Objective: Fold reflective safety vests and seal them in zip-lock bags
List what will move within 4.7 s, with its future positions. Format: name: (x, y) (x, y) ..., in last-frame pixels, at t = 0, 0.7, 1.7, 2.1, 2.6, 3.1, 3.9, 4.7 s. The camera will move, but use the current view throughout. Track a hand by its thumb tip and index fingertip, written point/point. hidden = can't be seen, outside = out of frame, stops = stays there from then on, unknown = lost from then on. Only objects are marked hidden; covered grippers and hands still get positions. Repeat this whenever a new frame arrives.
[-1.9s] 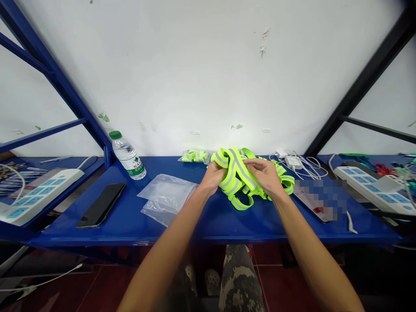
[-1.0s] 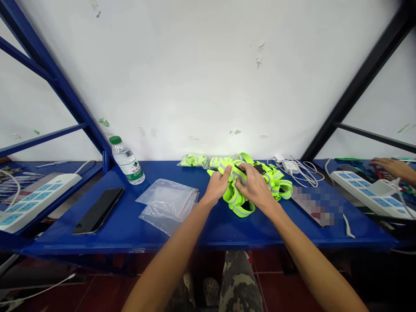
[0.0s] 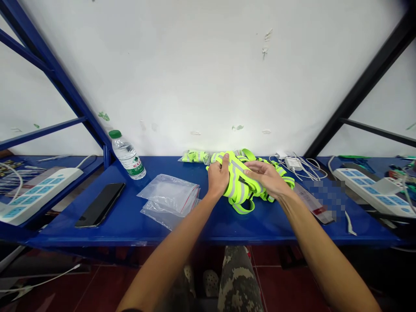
neon reflective strap vest: (238, 183) (240, 184) (236, 186) (238, 187) (232, 179) (234, 195) stops
neon reflective strap vest: (219, 157) (219, 157) (219, 157) (219, 157) hidden hidden (228, 170) (244, 173)
clear zip-lock bag: (218, 157) (218, 157) (218, 157) (218, 157) hidden hidden (229, 163) (244, 170)
left hand: (230, 156)/(224, 174) (232, 162)/(229, 176) (242, 174)/(239, 168) (240, 170)/(239, 173) (221, 154)/(221, 159) (229, 175)/(212, 160) (226, 156)/(225, 161) (228, 160)/(228, 169)
right hand: (245, 171)/(243, 166) (245, 170)/(243, 170) (243, 175)/(245, 170) (243, 180)/(245, 174) (250, 175)/(255, 170) unknown

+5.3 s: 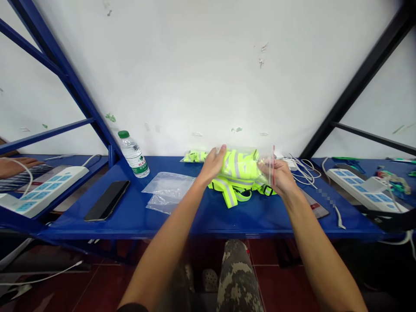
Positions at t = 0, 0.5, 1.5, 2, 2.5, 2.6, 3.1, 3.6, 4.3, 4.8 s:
neon reflective strap vest: (239, 166) (234, 164) (225, 160) (229, 162) (226, 166) (228, 168) (233, 159) (239, 164) (254, 165) (254, 165)
neon reflective strap vest: (195, 157) (195, 157) (195, 157) (195, 157) (195, 157) (195, 157) (195, 157) (195, 157) (188, 155) (205, 157)
clear zip-lock bag: (244, 164) (162, 177) (172, 170) stops
clear zip-lock bag: (194, 157) (194, 157) (194, 157) (194, 157) (194, 157) (194, 157) (194, 157) (194, 157) (191, 156) (209, 158)
stack of clear zip-lock bags: (168, 191) (168, 191) (168, 191) (168, 191) (168, 191) (168, 191) (168, 191) (175, 196) (165, 199) (163, 194)
left hand: (225, 149)/(223, 150) (190, 142)/(194, 155) (231, 155)/(233, 156) (234, 162)/(236, 160) (236, 159)/(234, 157) (239, 161)/(236, 156) (222, 148)/(222, 155) (188, 196)/(183, 178) (187, 204)/(184, 206) (222, 167)/(214, 166)

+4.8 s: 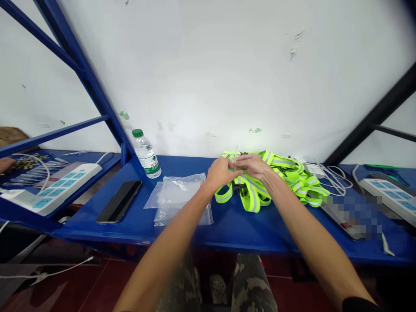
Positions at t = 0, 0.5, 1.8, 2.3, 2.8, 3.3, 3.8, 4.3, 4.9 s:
neon reflective strap vest: (231, 161) (233, 162) (232, 168) (264, 158) (245, 164) (250, 165) (252, 171) (250, 171) (248, 175)
clear zip-lock bag: (231, 161) (235, 161) (204, 169) (218, 168) (206, 168) stops
left hand: (243, 171)/(234, 170) (235, 167)/(233, 173) (188, 162)/(187, 171) (228, 164)/(216, 163) (240, 155)/(243, 152) (225, 169)/(231, 153) (234, 172)/(247, 156) (249, 174)/(239, 156) (247, 162)/(239, 157)
right hand: (232, 165)/(236, 161) (234, 164)/(239, 163) (270, 166)/(267, 171) (305, 124)/(290, 130) (250, 160)/(253, 147) (269, 153)/(271, 148) (256, 179)/(248, 164) (256, 178)/(253, 165) (255, 180)/(249, 165)

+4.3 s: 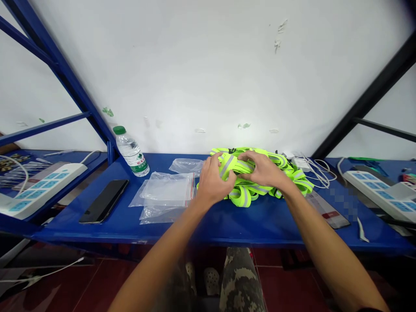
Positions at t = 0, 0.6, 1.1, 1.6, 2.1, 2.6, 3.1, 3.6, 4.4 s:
neon reflective strap vest: (234, 166) (233, 170) (233, 171) (232, 171) (238, 150) (233, 173) (231, 165) (232, 172) (230, 164)
clear zip-lock bag: (186, 166) (186, 166) (186, 166) (186, 166) (186, 166) (185, 164) (173, 184) (169, 177) (168, 174)
stack of clear zip-lock bags: (165, 197) (165, 197) (165, 197) (165, 197) (165, 197) (165, 197) (159, 203) (163, 186) (163, 183)
left hand: (233, 170)/(223, 152) (231, 158)/(225, 153) (238, 165)/(231, 159) (232, 162)/(225, 156) (225, 141)/(218, 128) (191, 176)/(193, 164) (179, 193)/(179, 187) (189, 196)/(186, 186) (215, 178)/(216, 170)
right hand: (240, 174)/(238, 160) (239, 175)/(233, 161) (235, 179)/(232, 165) (242, 177)/(235, 162) (261, 136)/(261, 122) (225, 192)/(223, 173) (230, 163)/(235, 159) (227, 199)/(225, 188) (234, 184)/(231, 184)

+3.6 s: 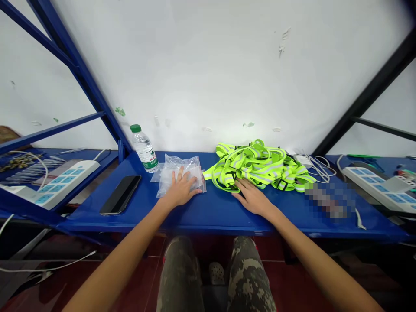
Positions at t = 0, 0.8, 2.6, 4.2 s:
neon reflective strap vest: (239, 167) (237, 160) (228, 130) (222, 151)
left hand: (200, 190)/(196, 180) (223, 173)/(224, 166) (143, 118)/(144, 121) (176, 155)/(172, 151)
right hand: (235, 192)/(233, 182) (241, 179)/(239, 179) (290, 125)/(296, 117) (251, 134)/(256, 138)

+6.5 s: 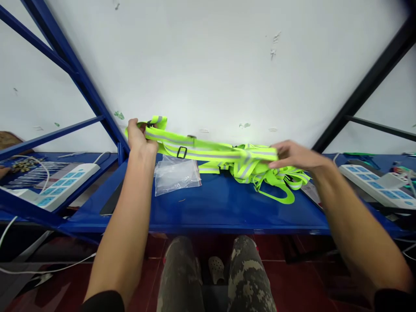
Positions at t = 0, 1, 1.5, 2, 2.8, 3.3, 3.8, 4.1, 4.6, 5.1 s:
neon reflective strap vest: (224, 154) (234, 164) (242, 164) (251, 165) (226, 187) (221, 183) (224, 179) (221, 177) (227, 170) (223, 162)
left hand: (138, 121)/(145, 124) (195, 144)/(193, 146) unknown
right hand: (266, 168)/(267, 165) (254, 157)/(257, 146) (255, 167)/(256, 170) unknown

